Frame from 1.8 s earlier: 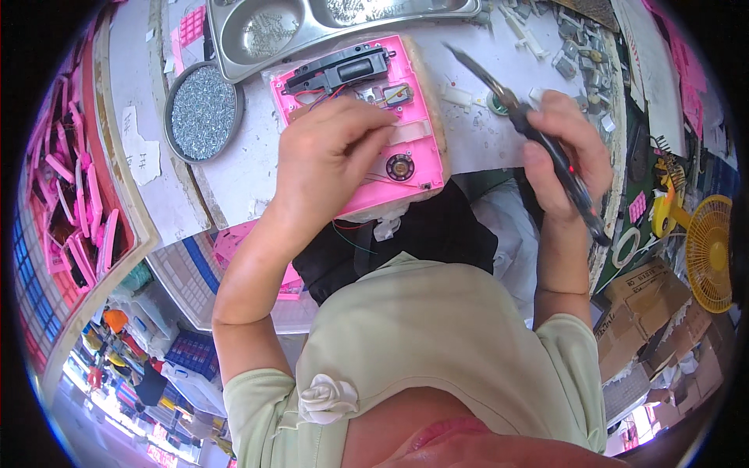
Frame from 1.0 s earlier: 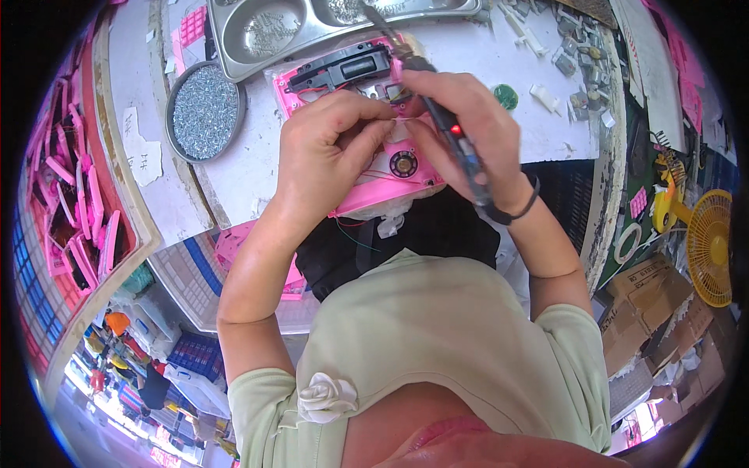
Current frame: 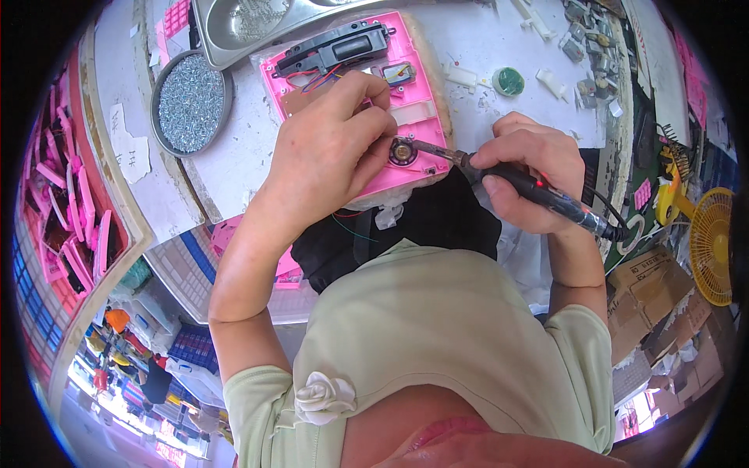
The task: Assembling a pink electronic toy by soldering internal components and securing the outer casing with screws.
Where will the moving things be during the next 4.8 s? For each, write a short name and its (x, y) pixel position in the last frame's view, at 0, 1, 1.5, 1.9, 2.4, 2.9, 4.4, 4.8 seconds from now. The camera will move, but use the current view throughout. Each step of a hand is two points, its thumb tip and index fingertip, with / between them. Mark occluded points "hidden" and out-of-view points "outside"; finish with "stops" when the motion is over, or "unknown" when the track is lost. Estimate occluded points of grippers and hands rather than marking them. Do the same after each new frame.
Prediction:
black soldering iron: (517, 180) (530, 182) (530, 182) (532, 183) (674, 206) (690, 201) (687, 181) (687, 181)
left hand: (381, 143)/(383, 132) (382, 145)/(391, 133) (382, 148)/(389, 135) (382, 147)/(393, 133) (374, 143)/(377, 136) (374, 139)/(384, 128) (383, 118)/(390, 84) (391, 117)/(400, 80)
right hand: (489, 181)/(481, 155) (507, 183)/(500, 161) (500, 183)/(493, 163) (497, 179)/(489, 162) (662, 198)/(666, 187) (691, 192)/(689, 189) (418, 74)/(436, 72) (425, 62)/(436, 66)

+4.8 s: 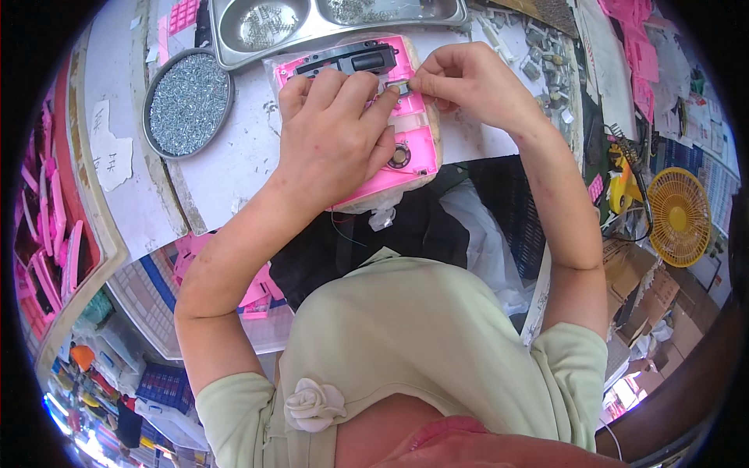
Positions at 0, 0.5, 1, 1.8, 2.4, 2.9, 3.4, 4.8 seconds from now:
pink plastic back cover: hidden hidden hidden hidden hidden (574, 32) (548, 38) (283, 19)
left hand: (382, 128)/(393, 95) (366, 108)/(359, 102) (370, 97)/(379, 82) (374, 104)/(390, 86) (314, 91)/(320, 67) (350, 91)/(367, 35) (386, 169)/(401, 154) (233, 48)/outside
right hand: (412, 81)/(419, 86) (398, 89)/(415, 89) (398, 107)/(415, 94) (587, 8)/(591, 11) unknown

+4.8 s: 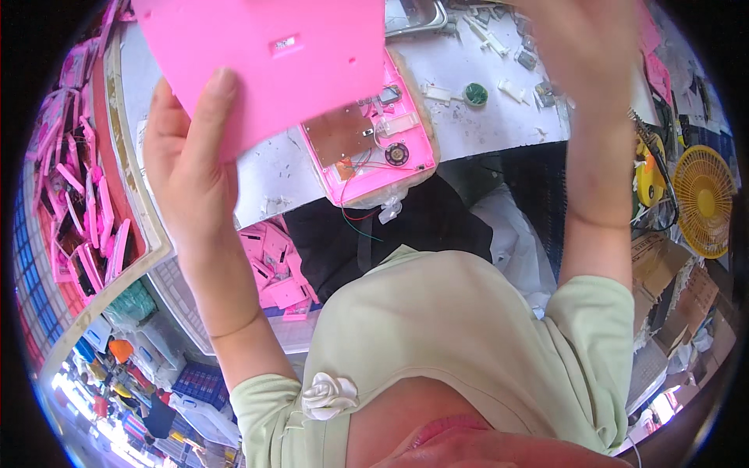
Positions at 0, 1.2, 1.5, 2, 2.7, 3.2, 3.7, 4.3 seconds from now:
pink plastic back cover: (269, 56) (351, 126) (355, 121) (371, 113) (364, 119) (351, 126) (342, 130) (337, 137)
left hand: (234, 84)/(230, 46) (339, 152)/(299, 114) (340, 144)/(306, 104) (326, 143)/(302, 106) (334, 159)/(300, 122) (333, 168)/(302, 132) (365, 207)/(320, 148) (360, 207)/(321, 151)
right hand: (412, 2)/outside (417, 140)/(402, 97) (420, 145)/(413, 98) (423, 143)/(418, 91) (419, 151)/(405, 92) (417, 152)/(399, 95) (425, 158)/(400, 95) (429, 158)/(398, 106)

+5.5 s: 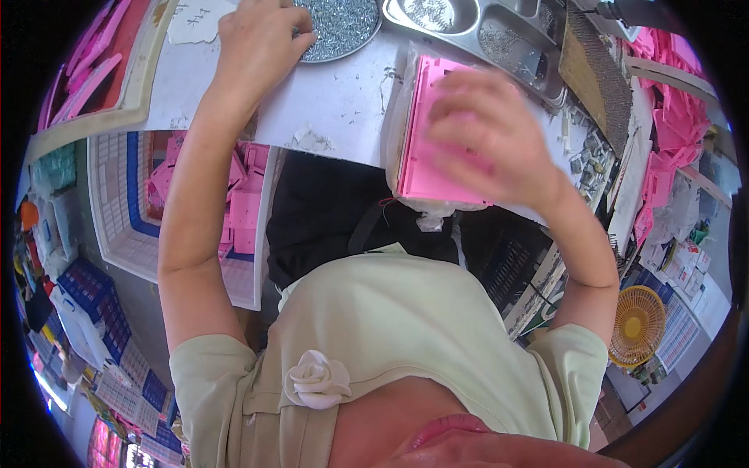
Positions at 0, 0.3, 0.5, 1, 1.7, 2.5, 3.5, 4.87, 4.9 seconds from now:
pink plastic back cover: (445, 135) (445, 135) (445, 135) (463, 129) (463, 132) (472, 137) (461, 136) stops
left hand: (305, 26)/(295, 16) (319, 26)/(313, 22) (319, 19)/(316, 16) (344, 71)/(341, 64) (403, 188)/(404, 186) (403, 165)/(415, 163) (411, 159)/(423, 156) (428, 84)/(411, 84) (430, 85)/(412, 84)
right hand: (435, 152)/(428, 127) (364, 8)/(369, 4) outside (421, 195)/(406, 161) (431, 183)/(422, 102) (504, 168)/(510, 143) (492, 116)/(502, 124) (492, 44)/(492, 45) (507, 58)/(508, 56)

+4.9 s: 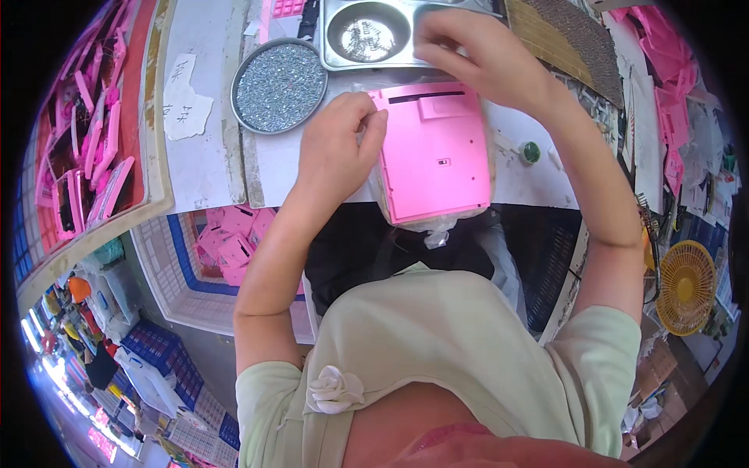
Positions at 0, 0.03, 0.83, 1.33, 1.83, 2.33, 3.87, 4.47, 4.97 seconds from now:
small silver screws: hidden hidden (427, 166) hidden hidden hidden (341, 162) (347, 170) (427, 180)
left hand: (384, 115)/(370, 120) (386, 114)/(370, 120) (418, 160)/(423, 164) (430, 139)/(428, 135) (452, 147)/(460, 138) (273, 110)/(266, 107) (345, 161)/(343, 158) (349, 171)/(348, 165) (413, 184)/(416, 174)
right hand: (418, 53)/(422, 51) (440, 57)/(443, 55) (435, 172)/(433, 153) (464, 88)/(464, 77) (460, 87)/(459, 79) (327, 70)/(331, 67) (467, 202)/(476, 187) (473, 187)/(476, 169) (555, 2)/outside

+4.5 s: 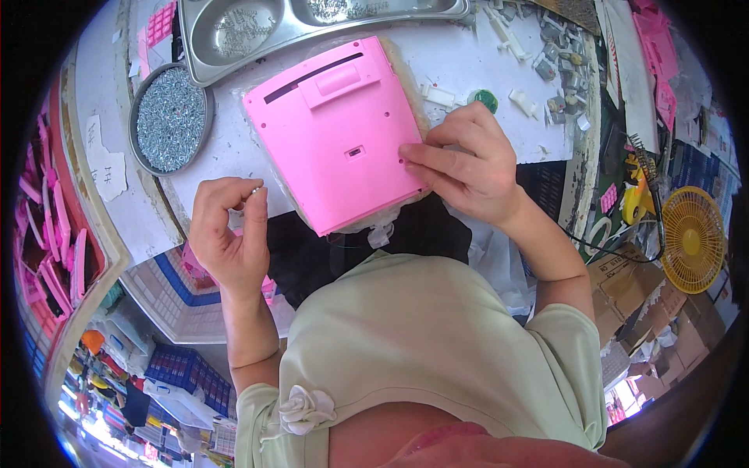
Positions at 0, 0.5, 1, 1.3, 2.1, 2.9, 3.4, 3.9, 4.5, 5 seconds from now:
gray electric screwdriver: hidden hidden hidden (602, 172) (662, 238) (638, 394) (631, 376) (589, 275) (566, 285) (579, 169)
small silver screws: (255, 190) (345, 178) (309, 197) (341, 188) hidden (394, 199) (393, 203) hidden hidden hidden
left hand: (259, 188)/(254, 185) (330, 185)/(326, 178) (307, 200)/(305, 192) (337, 190)/(333, 183) (384, 171)/(398, 153) (381, 197)/(385, 187) (389, 203)/(384, 196) (364, 168)/(360, 160) (366, 173)/(365, 162) (369, 173)/(366, 164)

